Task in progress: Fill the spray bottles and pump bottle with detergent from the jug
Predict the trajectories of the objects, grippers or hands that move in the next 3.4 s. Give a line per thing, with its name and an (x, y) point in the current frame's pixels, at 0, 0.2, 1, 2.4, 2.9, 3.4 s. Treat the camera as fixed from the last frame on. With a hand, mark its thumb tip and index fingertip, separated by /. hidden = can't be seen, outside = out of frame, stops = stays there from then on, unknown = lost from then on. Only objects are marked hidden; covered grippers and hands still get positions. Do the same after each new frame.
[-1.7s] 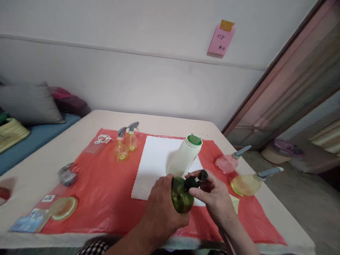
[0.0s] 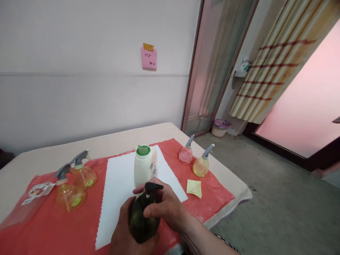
dark green pump bottle: (143, 219) (143, 219) (147, 219) hidden (151, 224) (163, 220)
black pump head: (150, 192) (149, 191) (149, 193) (149, 195) (149, 200) (162, 188)
left hand: (150, 224)/(133, 197) (150, 226)/(133, 198) (152, 232)/(139, 197) unknown
right hand: (144, 218)/(140, 191) (149, 218)/(138, 192) (147, 213)/(142, 193) (136, 226)/(143, 200) (146, 227)/(148, 201) (166, 199)/(156, 196)

